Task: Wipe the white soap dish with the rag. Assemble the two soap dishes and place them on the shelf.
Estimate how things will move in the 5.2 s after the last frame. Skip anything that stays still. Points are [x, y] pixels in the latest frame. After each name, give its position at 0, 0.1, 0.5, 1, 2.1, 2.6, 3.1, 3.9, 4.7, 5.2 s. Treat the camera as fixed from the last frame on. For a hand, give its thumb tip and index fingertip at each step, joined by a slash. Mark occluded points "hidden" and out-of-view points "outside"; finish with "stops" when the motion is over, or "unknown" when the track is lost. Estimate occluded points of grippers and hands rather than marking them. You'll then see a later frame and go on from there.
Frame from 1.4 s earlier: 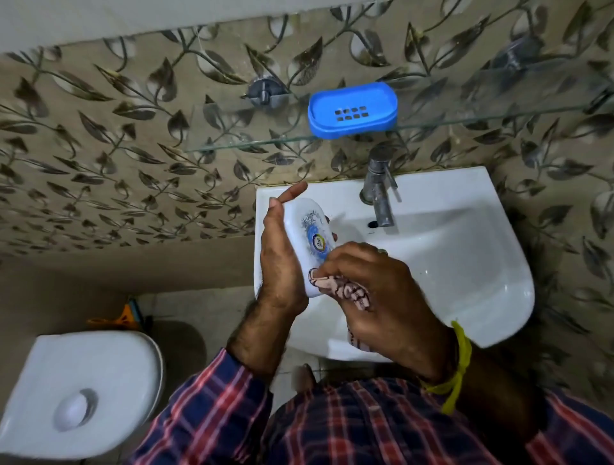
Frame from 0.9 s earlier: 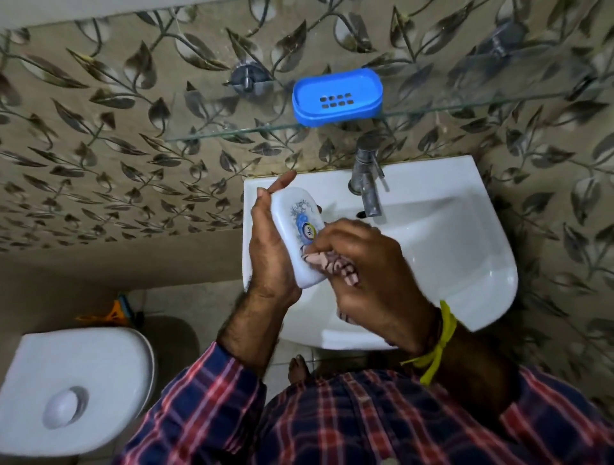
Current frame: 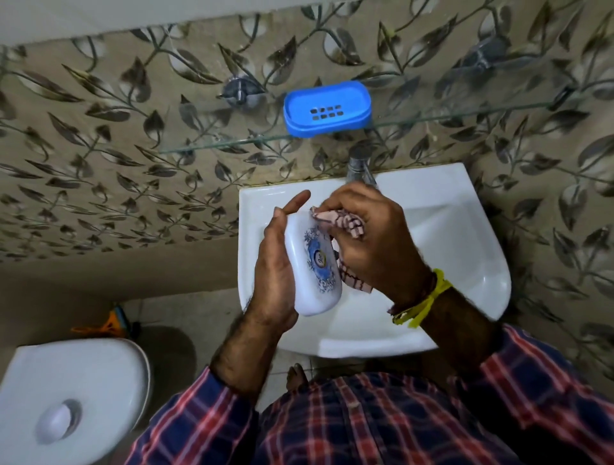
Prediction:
white soap dish lid: [313, 261] [306, 253] [303, 250] [301, 237] [305, 261] [326, 283] [271, 294] [267, 249] [296, 254] [293, 213]
pink checkered rag: [346, 235] [345, 255] [352, 268] [348, 285] [344, 274] [403, 290] [317, 259] [267, 194] stops
left hand: [283, 213]/[309, 201] [272, 206]/[301, 191] [269, 203]/[301, 189] [263, 194]/[294, 177] [292, 211]/[295, 199] [325, 237]/[334, 250] [266, 258]/[276, 263] [245, 225]/[253, 226] [263, 221]/[314, 228] [290, 190]/[299, 186]
right hand: [330, 220]/[323, 212] [327, 240]/[324, 233] [330, 254]/[327, 246] [331, 277]/[328, 268] [320, 247]/[319, 238] [404, 277]/[402, 266] [325, 250]/[325, 248] [305, 225]/[311, 217] [320, 103]/[341, 67] [316, 126]/[330, 69]

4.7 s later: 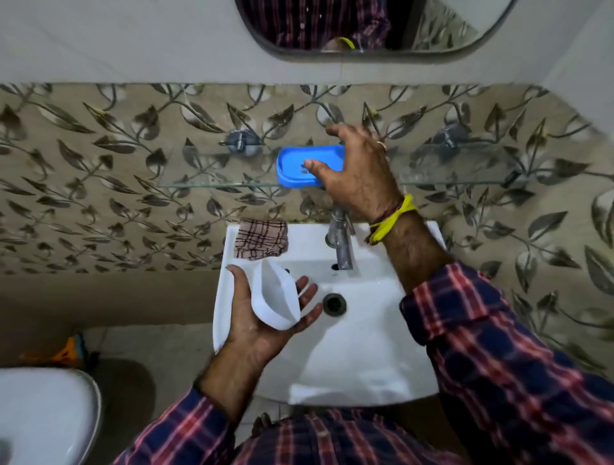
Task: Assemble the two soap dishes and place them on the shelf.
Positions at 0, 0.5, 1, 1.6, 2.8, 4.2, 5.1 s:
white soap dish lid: [274, 293] [275, 255] [272, 242] [306, 274] [311, 275] [319, 244] [339, 148]
blue slotted soap dish: [311, 166] [316, 165] [352, 215] [332, 277] [327, 284] [321, 272] [340, 172]
left hand: [246, 259]/[294, 270] [274, 235]/[283, 230] [247, 219]/[273, 215] [307, 255]/[305, 226] [317, 266]/[307, 229] [316, 280]/[301, 232] [326, 174]/[311, 137]
right hand: [309, 162]/[329, 135] [304, 180]/[321, 133] [343, 222]/[338, 193] [325, 249]/[327, 229] [327, 261]/[323, 238] [344, 254]/[357, 223] [363, 161]/[374, 141]

